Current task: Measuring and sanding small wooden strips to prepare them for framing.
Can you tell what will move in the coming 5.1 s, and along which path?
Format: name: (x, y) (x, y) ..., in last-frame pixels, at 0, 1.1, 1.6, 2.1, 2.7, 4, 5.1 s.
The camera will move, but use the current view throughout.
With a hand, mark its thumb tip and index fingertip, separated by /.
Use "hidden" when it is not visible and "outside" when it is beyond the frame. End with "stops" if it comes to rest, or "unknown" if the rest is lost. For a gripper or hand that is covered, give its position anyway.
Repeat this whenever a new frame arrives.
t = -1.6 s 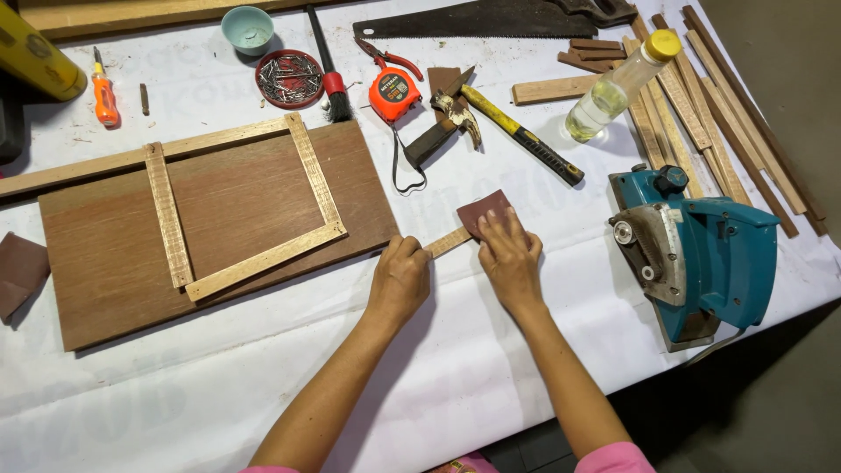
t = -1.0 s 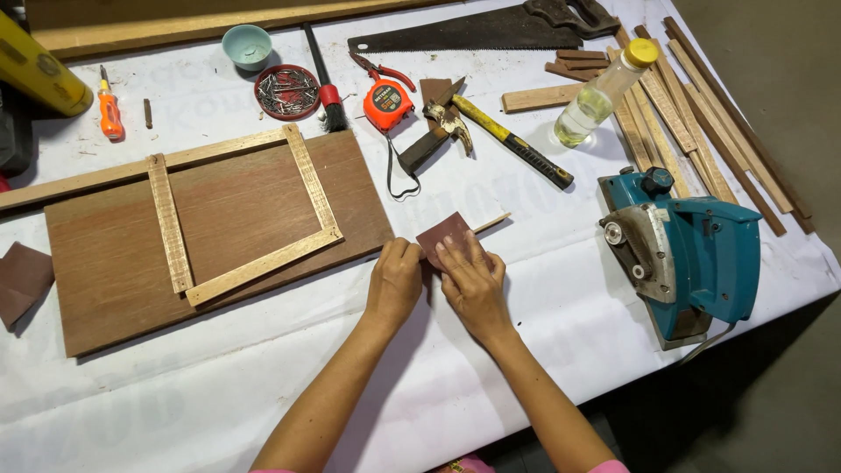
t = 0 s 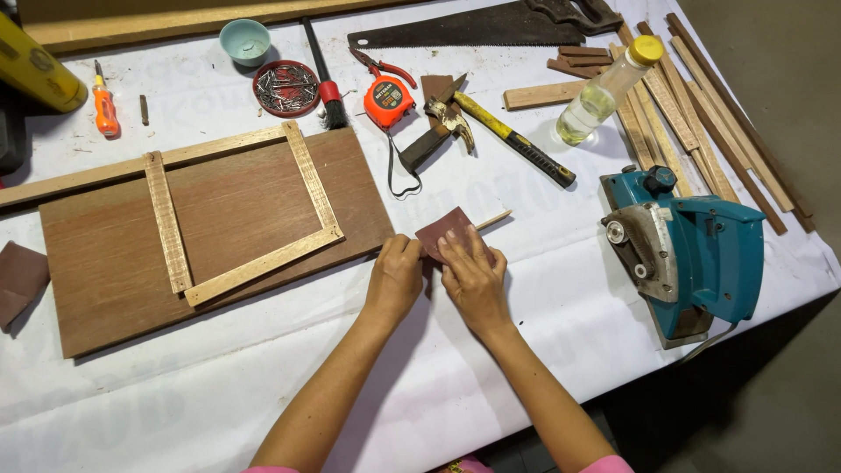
maroon sandpaper piece: (444, 233) (492, 209) (443, 236) (506, 204) (489, 213) (445, 233) (434, 238)
short light wooden strip: (480, 226) (455, 242) (480, 228) (456, 241) (453, 243) (477, 226) (471, 229)
right hand: (444, 267)/(442, 242) (490, 240)/(489, 216) (445, 269)/(441, 244) (502, 234)/(502, 211) (484, 243)/(481, 219) (449, 268)/(444, 239) (440, 271)/(435, 247)

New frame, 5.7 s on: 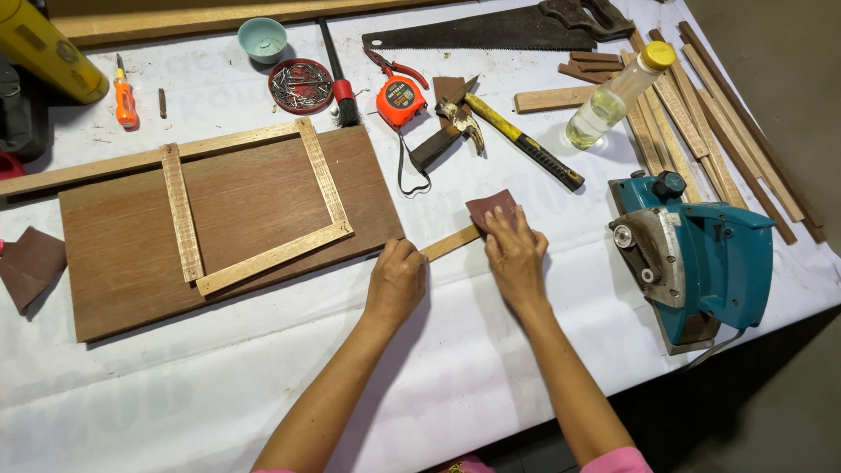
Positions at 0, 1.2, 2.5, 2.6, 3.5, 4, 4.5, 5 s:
maroon sandpaper piece: (491, 212) (441, 238) (502, 204) (498, 208) (465, 226) (484, 218) (460, 229) (463, 223)
short light wooden strip: (455, 240) (477, 228) (457, 240) (457, 240) (441, 247) (455, 243) (438, 253) (440, 252)
right hand: (492, 238)/(490, 218) (445, 270)/(441, 246) (497, 233)/(496, 214) (496, 235)/(496, 214) (466, 257)/(464, 231) (481, 247)/(478, 225) (458, 260)/(455, 238) (462, 254)/(458, 231)

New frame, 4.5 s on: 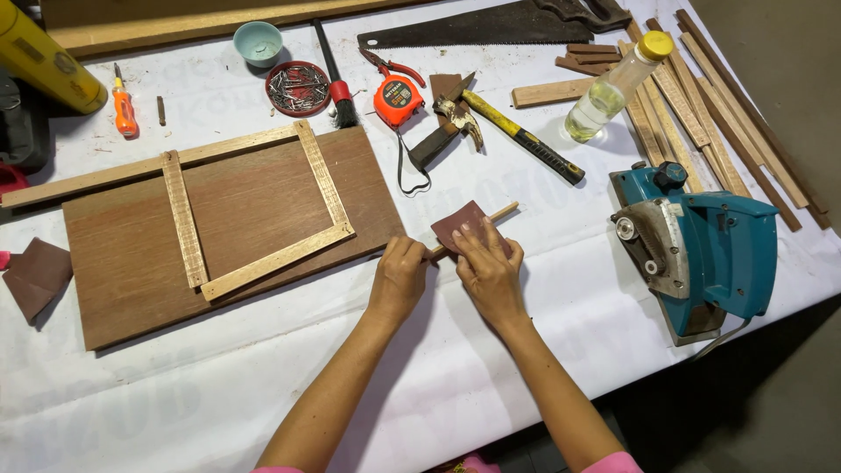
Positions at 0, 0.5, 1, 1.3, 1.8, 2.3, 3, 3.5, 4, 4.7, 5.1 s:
maroon sandpaper piece: (460, 226) (463, 220) (396, 255) (382, 258) (411, 261) (409, 279) (354, 280) (363, 283) (371, 282) (332, 291) (366, 289)
short light wooden strip: (439, 251) (440, 250) (437, 252) (426, 265) (369, 306) (378, 298) (413, 289) (417, 288) (419, 288) (398, 291) (417, 292)
left hand: (428, 259)/(425, 258) (412, 265)/(420, 260) (373, 286)/(377, 276) (390, 280)/(378, 261) (429, 272)/(402, 252) (436, 290)/(415, 268) (385, 296)/(368, 276) (388, 299)/(371, 278) (397, 297)/(380, 278) (357, 304)/(338, 283) (387, 303)/(371, 284)
right hand: (459, 257)/(455, 235) (463, 251)/(458, 228) (403, 290)/(395, 264) (392, 290)/(386, 260) (445, 267)/(425, 244) (433, 287)/(425, 278) (431, 289)/(417, 280) stops

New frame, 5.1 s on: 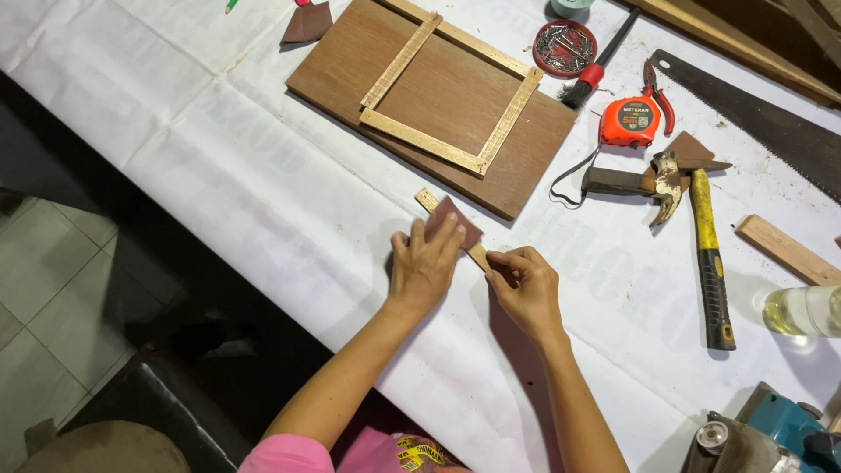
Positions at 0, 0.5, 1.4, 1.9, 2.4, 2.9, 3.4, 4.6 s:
maroon sandpaper piece: (452, 225) (467, 236) (474, 254) (423, 201) (462, 239) (411, 200) (448, 229) (447, 231)
short light wooden strip: (477, 254) (443, 219) (450, 232) (464, 248) (440, 221) (458, 246) (467, 260) (467, 262)
left hand: (455, 250)/(459, 225) (471, 266)/(476, 239) (478, 284)/(482, 259) (431, 228)/(431, 203) (467, 268)/(470, 244) (424, 223)/(423, 199) (452, 259)/(453, 234) (452, 261)/(454, 234)
right hand: (489, 274)/(489, 255) (487, 274)/(494, 258) (491, 288)/(506, 273) (494, 287)/(503, 274) (492, 282)/(495, 264) (493, 286)/(495, 259) (484, 277)/(485, 264) (485, 277)/(487, 267)

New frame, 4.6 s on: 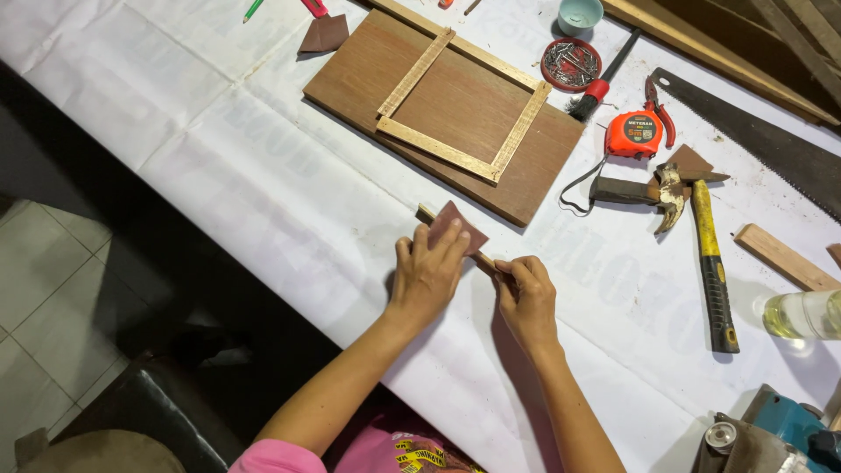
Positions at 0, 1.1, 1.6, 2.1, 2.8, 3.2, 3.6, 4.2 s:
maroon sandpaper piece: (457, 230) (469, 241) (415, 206) (466, 241) (472, 247) (420, 208) (477, 248) (419, 207)
short light wooden strip: (478, 259) (440, 223) (461, 241) (440, 226) (444, 231) (461, 243) (448, 232) (464, 243)
left hand: (462, 259)/(464, 232) (475, 271)/(476, 243) (418, 230)/(420, 208) (469, 271)/(471, 247) (475, 275)/(478, 250) (427, 232)/(427, 211) (480, 279)/(482, 253) (425, 232)/(424, 209)

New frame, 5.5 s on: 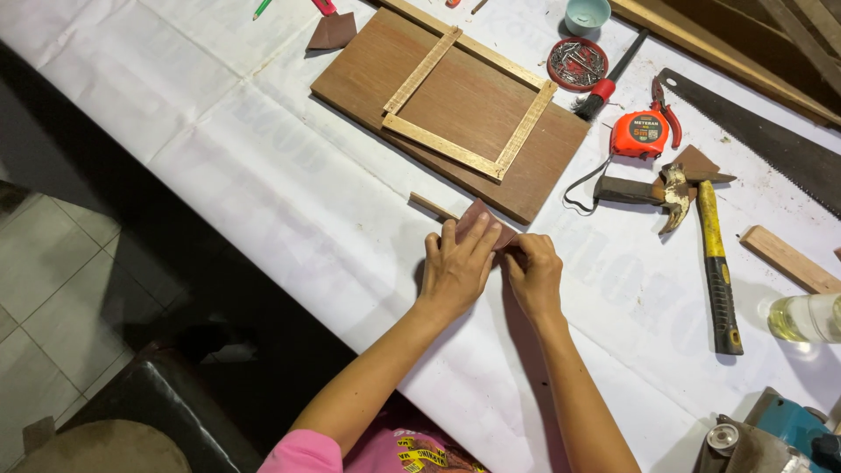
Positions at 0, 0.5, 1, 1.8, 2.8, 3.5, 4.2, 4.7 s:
maroon sandpaper piece: (485, 227) (425, 192) (470, 219) (471, 218) (429, 194) (491, 220) (468, 207) (418, 191)
short light wooden strip: (449, 217) (471, 228) (440, 210) (439, 210) (469, 227) (456, 211) (493, 229) (469, 220)
left hand: (491, 255)/(495, 225) (434, 221)/(435, 194) (476, 247)/(480, 217) (477, 249)/(480, 218) (437, 223)/(438, 195) (499, 246)/(499, 220) (470, 230)/(472, 201) (426, 215)/(427, 189)

